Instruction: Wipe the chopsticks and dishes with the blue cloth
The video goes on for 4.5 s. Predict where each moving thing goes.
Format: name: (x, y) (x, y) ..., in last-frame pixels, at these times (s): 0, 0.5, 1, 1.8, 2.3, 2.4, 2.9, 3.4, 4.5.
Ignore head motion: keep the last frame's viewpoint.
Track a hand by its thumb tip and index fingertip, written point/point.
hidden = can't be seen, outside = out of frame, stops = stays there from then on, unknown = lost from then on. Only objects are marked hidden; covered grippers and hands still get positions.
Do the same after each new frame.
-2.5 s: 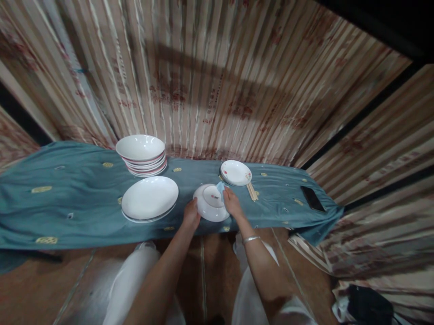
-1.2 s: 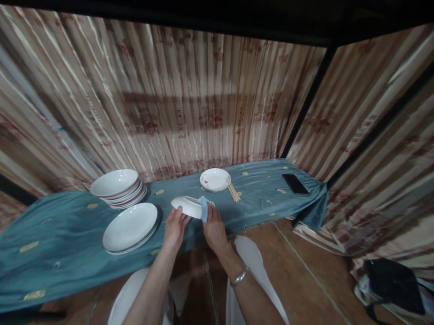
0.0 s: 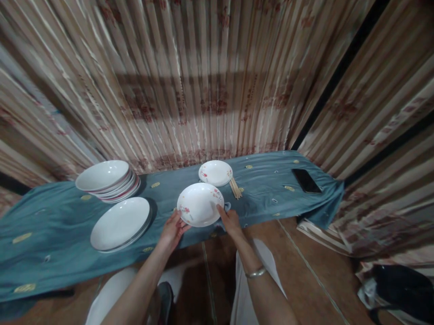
light blue cloth: (227, 209) (215, 204) (209, 203) (181, 204) (182, 219) (186, 222) (212, 214) (204, 199) (194, 225)
right hand: (218, 206)/(220, 220) (214, 209)/(215, 200) (214, 202)/(212, 205) (186, 209)/(181, 201) (190, 223)/(182, 227) (194, 225)/(187, 229) (213, 216)/(210, 218) (206, 202)/(204, 202) (200, 219)/(193, 225)

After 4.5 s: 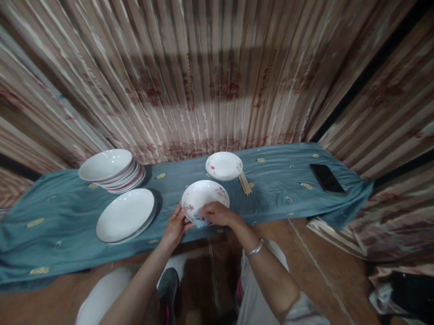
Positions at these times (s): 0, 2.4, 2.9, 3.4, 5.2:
light blue cloth: (200, 220) (230, 184) (226, 184) (223, 184) hidden
white plate with red flowers: (205, 202) (223, 164) stops
left hand: (187, 209)/(185, 201) (207, 170)/(206, 166) unknown
right hand: (206, 215)/(198, 220) (234, 177)/(229, 175) unknown

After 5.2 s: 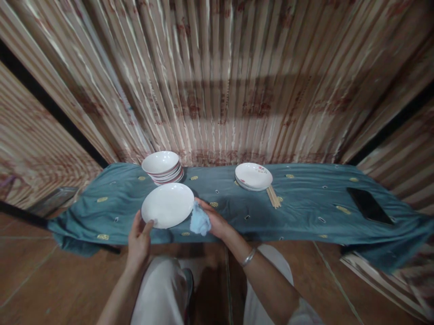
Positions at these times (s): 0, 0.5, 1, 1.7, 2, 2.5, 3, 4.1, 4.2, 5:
light blue cloth: hidden (241, 210) (239, 192) (215, 214) (207, 201) (218, 190) (232, 200) (210, 199) (212, 196) (232, 205)
plain white plate: (167, 205) (207, 197) (226, 204) stops
left hand: (154, 217)/(143, 207) (195, 207)/(184, 195) (214, 210)/(205, 199) (209, 207)/(207, 200) stops

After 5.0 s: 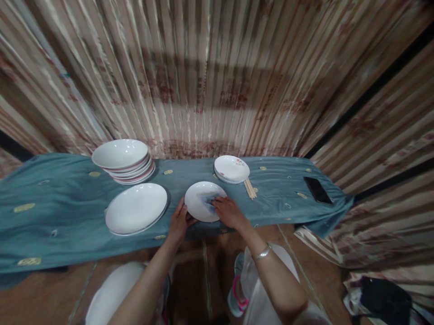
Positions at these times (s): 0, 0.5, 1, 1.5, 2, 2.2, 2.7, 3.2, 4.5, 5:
light blue cloth: (212, 200) (195, 213) (186, 200) (198, 185) (213, 193) (213, 204) (194, 211) (191, 193) (196, 217) (187, 200)
right hand: (216, 208)/(210, 205) (203, 218)/(195, 220) (192, 206)/(184, 200) (204, 196)/(198, 187) (218, 203)/(213, 199) (220, 211)/(212, 208) (203, 217)/(192, 216) (198, 201)/(193, 194) (203, 220)/(196, 224) (192, 208)/(184, 200)

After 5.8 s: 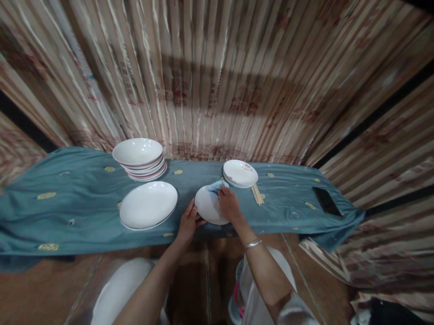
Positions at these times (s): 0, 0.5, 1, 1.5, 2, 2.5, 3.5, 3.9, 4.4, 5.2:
light blue cloth: (218, 188) (222, 204) (210, 216) (199, 209) (196, 191) (222, 189) (203, 210) (197, 206) (217, 195) (257, 194)
left hand: (197, 205)/(195, 198) (198, 205)/(195, 197) (198, 205)/(195, 197) (197, 206)/(195, 198) (196, 207)/(194, 199) (197, 206)/(193, 198) (194, 205)/(193, 199) (193, 208)/(195, 202) (200, 222)/(195, 207) (223, 212)/(224, 210)
right hand: (221, 198)/(216, 191) (228, 211)/(223, 206) (218, 224)/(213, 219) (205, 220)/(198, 212) (200, 201)/(197, 188) (228, 200)/(223, 190) (205, 225)/(200, 219) (199, 215)/(194, 209) (219, 193)/(215, 197) (263, 191)/(254, 187)

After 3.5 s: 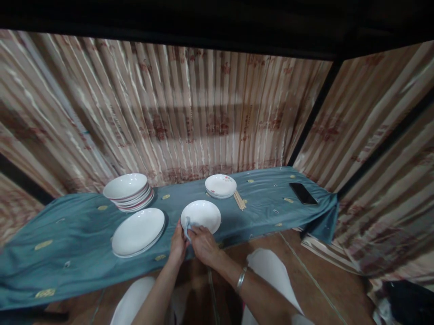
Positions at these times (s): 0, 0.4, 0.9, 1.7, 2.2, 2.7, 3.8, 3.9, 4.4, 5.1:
light blue cloth: (189, 227) (183, 223) (200, 210) (230, 201) (191, 210) (185, 195) (201, 213) (197, 215) (186, 211) (200, 198)
left hand: (181, 224)/(182, 219) (180, 226)/(183, 222) (188, 238)/(182, 225) (203, 223)/(204, 221) (185, 218)/(187, 213) (178, 216)/(184, 210) (178, 219)/(183, 216) (178, 219)/(184, 215) (180, 217)/(186, 211) (181, 216)/(188, 210)
right hand: (192, 240)/(187, 236) (186, 232)/(181, 227) (201, 207)/(199, 212) (233, 197)/(229, 196) (195, 222)/(189, 211) (189, 208)/(187, 196) (199, 230)/(202, 214) (197, 234)/(200, 216) (186, 230)/(186, 212) (202, 209)/(204, 197)

